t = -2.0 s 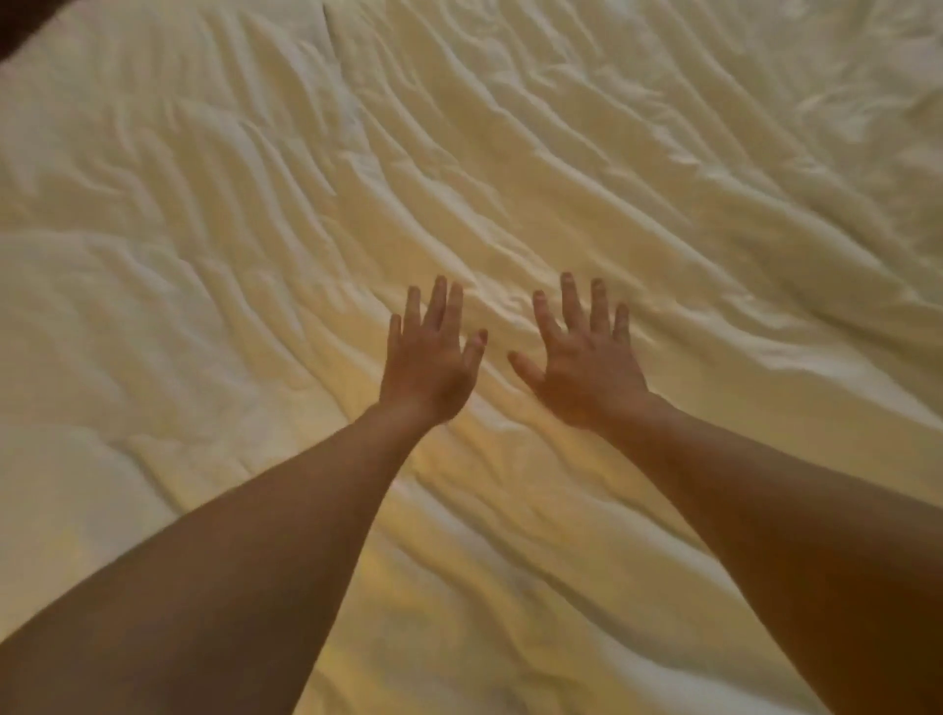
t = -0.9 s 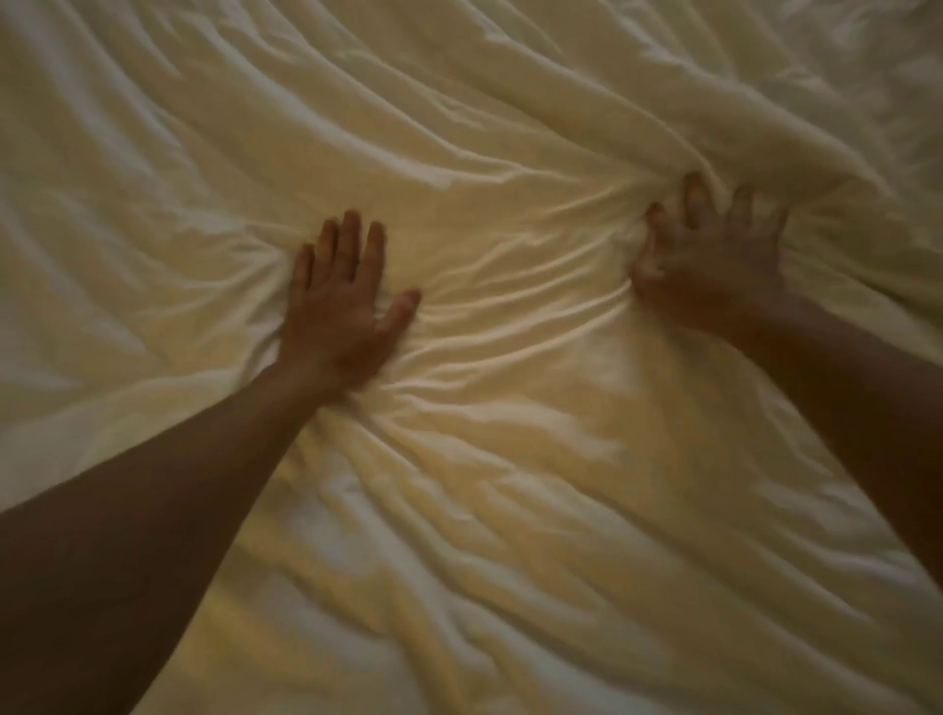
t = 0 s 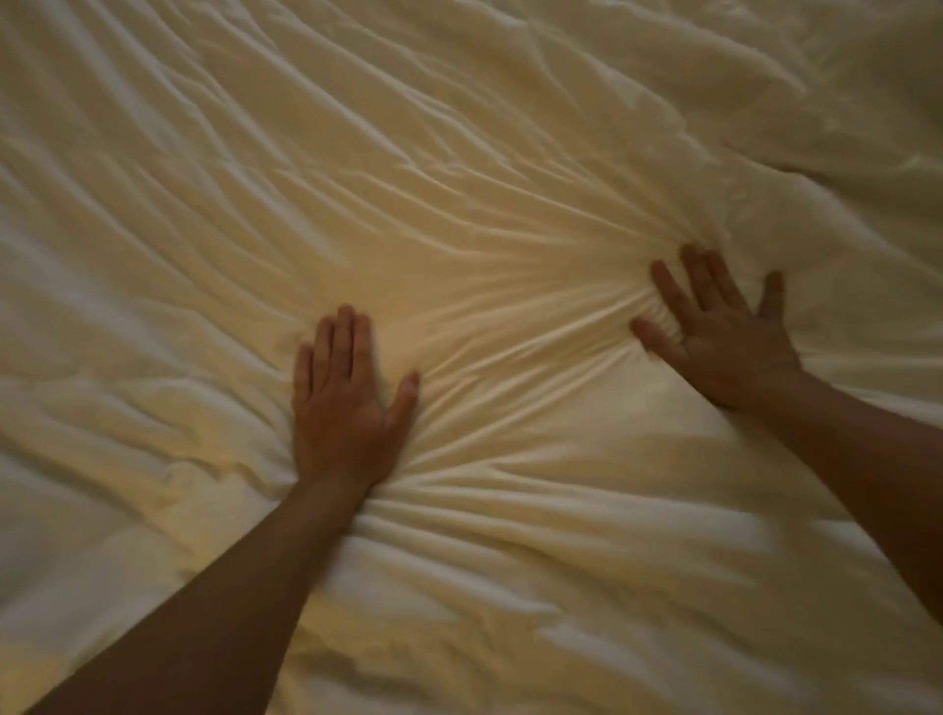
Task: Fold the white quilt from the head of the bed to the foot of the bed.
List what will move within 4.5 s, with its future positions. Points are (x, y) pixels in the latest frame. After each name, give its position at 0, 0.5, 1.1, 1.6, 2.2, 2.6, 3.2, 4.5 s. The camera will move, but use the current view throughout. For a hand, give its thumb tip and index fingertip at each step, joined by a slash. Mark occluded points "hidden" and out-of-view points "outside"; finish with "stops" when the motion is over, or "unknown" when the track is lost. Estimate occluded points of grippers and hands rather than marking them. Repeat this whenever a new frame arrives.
white quilt: (471, 280) (485, 408) (522, 456) (480, 526) (521, 380) (416, 217) (416, 217) (582, 248)
left hand: (410, 377)/(359, 322) (418, 589)/(349, 523) (471, 615)/(405, 523) outside/(386, 661) outside/(409, 637) outside/(903, 483) outside/(924, 122) (756, 143)/(697, 114)
right hand: (639, 319)/(661, 261) (426, 537)/(423, 450) (723, 521)/(725, 442) outside/(500, 682) outside/(760, 592) unknown

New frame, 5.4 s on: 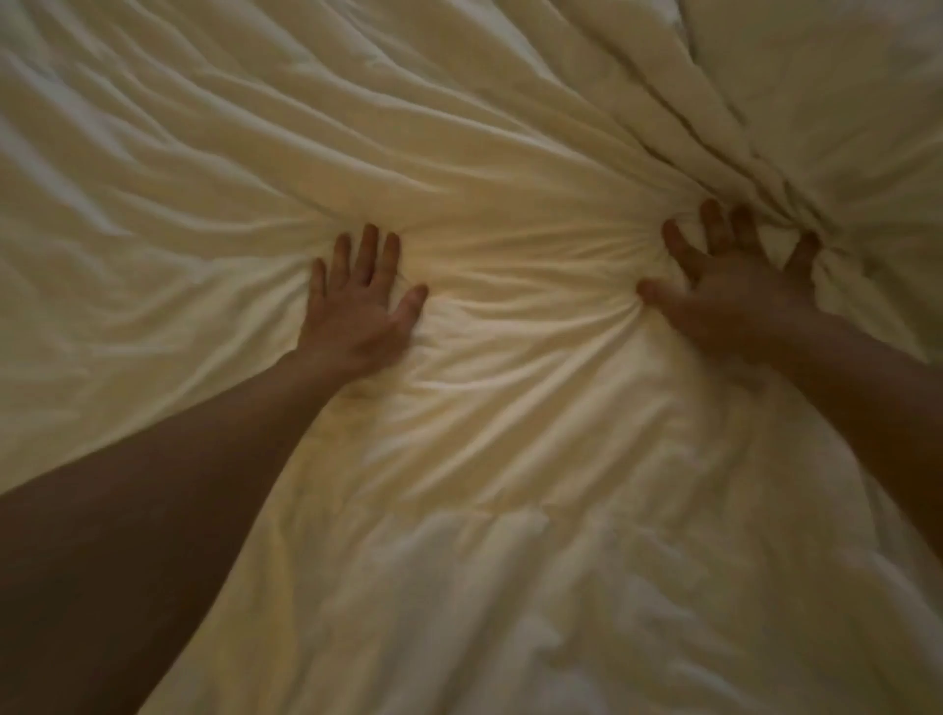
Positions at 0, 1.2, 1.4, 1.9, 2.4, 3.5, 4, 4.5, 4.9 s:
white quilt: (442, 310) (409, 372) (411, 384) (446, 390) (497, 438) (286, 338) stops
left hand: (418, 286)/(388, 236) outside/(303, 651) outside/(347, 632) outside/(357, 693) outside unknown
right hand: (641, 280)/(672, 223) (409, 640)/(448, 538) (368, 693)/(397, 594) outside/(747, 668) outside unknown

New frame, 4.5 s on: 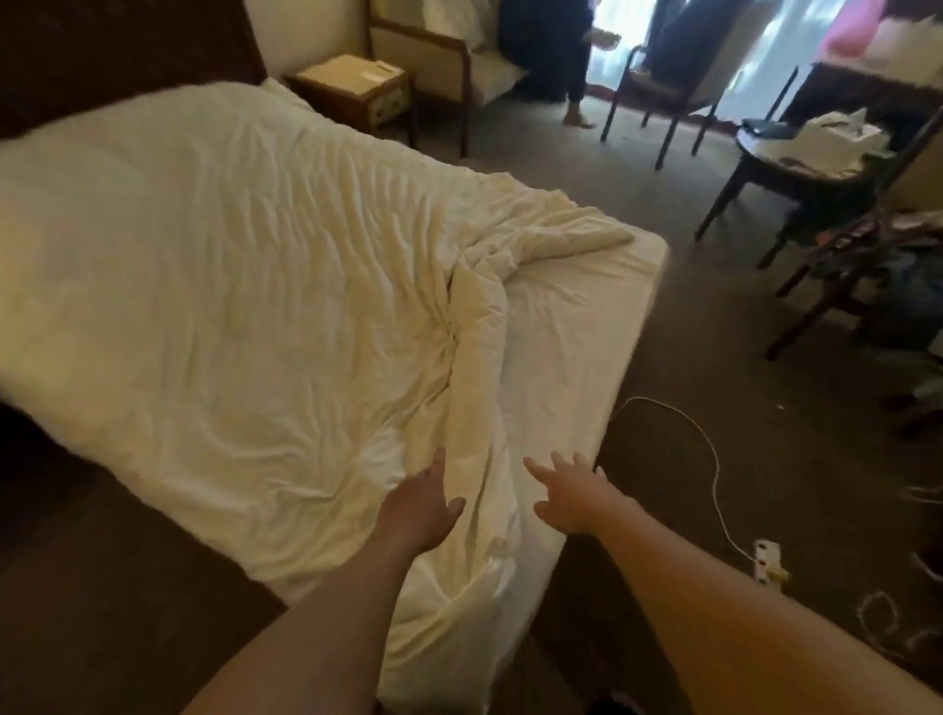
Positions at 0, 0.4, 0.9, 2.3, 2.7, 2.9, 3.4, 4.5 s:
white quilt: (265, 302) (265, 302) (370, 459) (424, 464) (406, 418) (406, 418) (421, 432) (493, 426)
left hand: (461, 495)/(438, 446) (488, 579)/(482, 587) (487, 607)/(443, 587) outside/(515, 698) (555, 607)/(548, 591) (574, 533)/(571, 519) (555, 498)/(521, 491) (606, 533)/(590, 507)
right hand: (536, 503)/(524, 452) (540, 528)/(529, 520) (487, 548)/(458, 527) (561, 650)/(532, 638) (599, 531)/(576, 508) (599, 475)/(575, 455) (552, 423)/(522, 416) (630, 446)/(607, 442)

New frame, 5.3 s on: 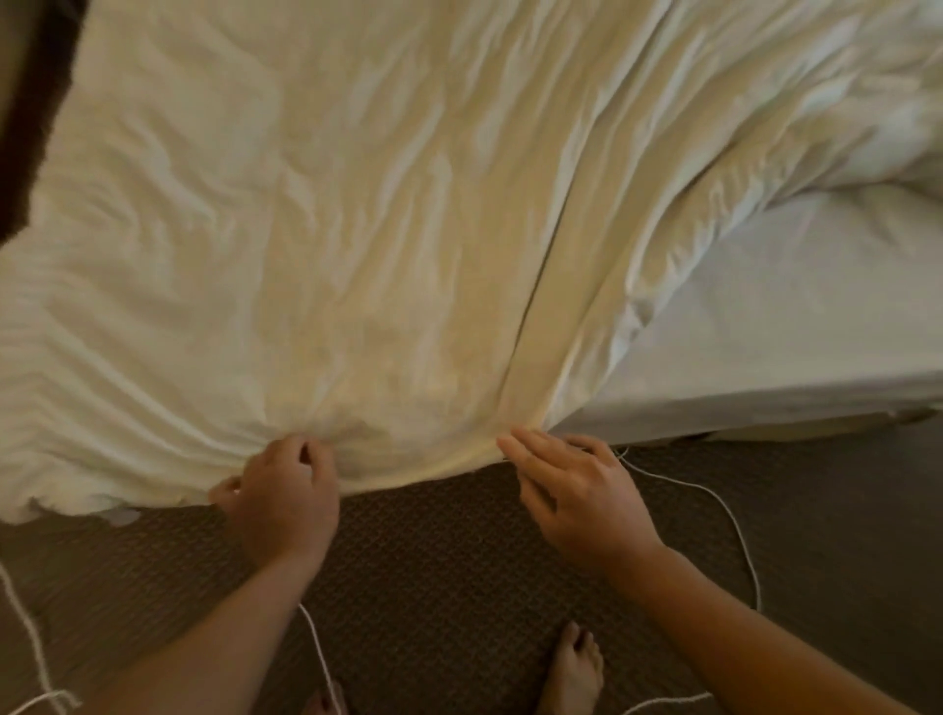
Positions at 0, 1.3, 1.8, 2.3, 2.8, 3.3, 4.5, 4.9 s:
white quilt: (368, 214) (381, 226) (451, 209) (566, 213) (595, 224) (666, 194) (761, 183) (799, 199)
left hand: (304, 449)/(311, 475) (551, 371)/(551, 329) (556, 392)/(562, 352) (606, 476)/(611, 429) (617, 485)/(653, 441) (788, 410)/(809, 372) (841, 399)/(841, 354) (857, 438)/(845, 394)
right hand: (522, 476)/(503, 437) (612, 301)/(587, 267) (647, 331)/(641, 323) (748, 405)/(725, 367) (779, 408)/(770, 382) (895, 335)/(871, 291) (938, 313)/(918, 314) outside

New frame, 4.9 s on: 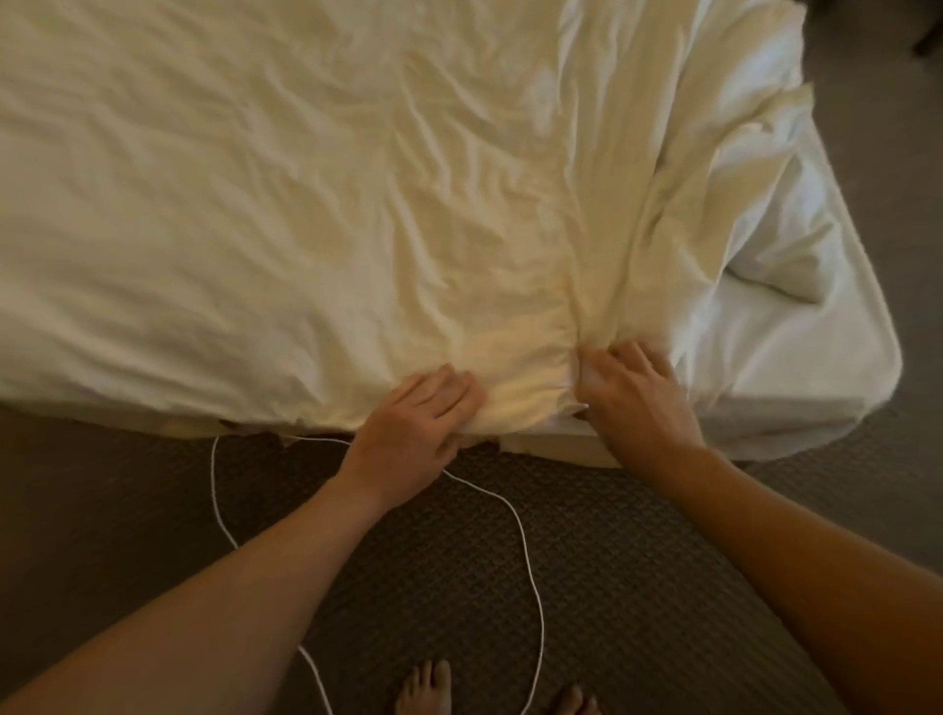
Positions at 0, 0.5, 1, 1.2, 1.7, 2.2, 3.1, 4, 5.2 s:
white quilt: (398, 192) (423, 191) (507, 185) (534, 190) (660, 154) (676, 194) (637, 240) (455, 109) (455, 109)
left hand: (456, 437)/(474, 395) (507, 391)/(497, 392) (687, 363)/(643, 311) (667, 370)/(632, 310) (748, 379)/(752, 346) (757, 455)/(765, 430) (803, 414)/(738, 315) (606, 65)/outside outside
right hand: (606, 413)/(598, 388) (614, 352)/(620, 340) (769, 309)/(779, 245) (776, 293)/(779, 247) outside (905, 479)/(907, 411) (804, 378)/(825, 325) (735, 114)/(723, 43) outside

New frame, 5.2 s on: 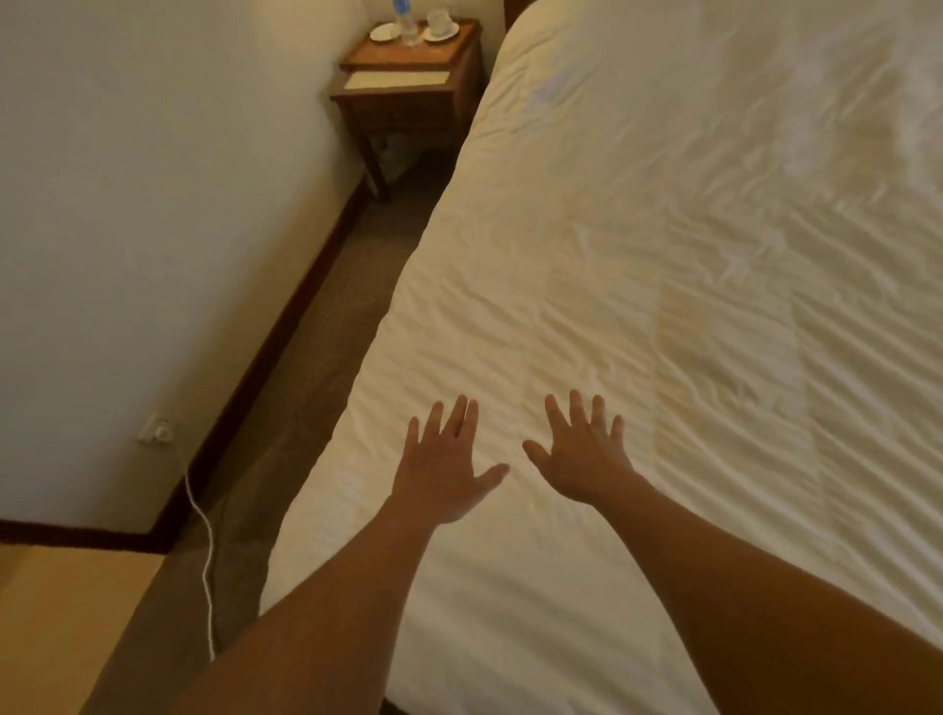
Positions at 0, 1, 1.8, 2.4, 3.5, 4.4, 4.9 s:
white quilt: (693, 310) (599, 354) (581, 388) (596, 414) (565, 466) (669, 345) (669, 345)
left hand: (508, 459)/(472, 396) (492, 363)/(485, 335) (451, 395)/(443, 369) (456, 406)/(443, 379) (436, 573)/(425, 522) (546, 710)/(536, 594) outside
right hand: (525, 438)/(551, 391) (492, 372)/(509, 345) (471, 402)/(488, 370) (613, 466)/(650, 445) (524, 591)/(559, 555) outside/(683, 706) outside

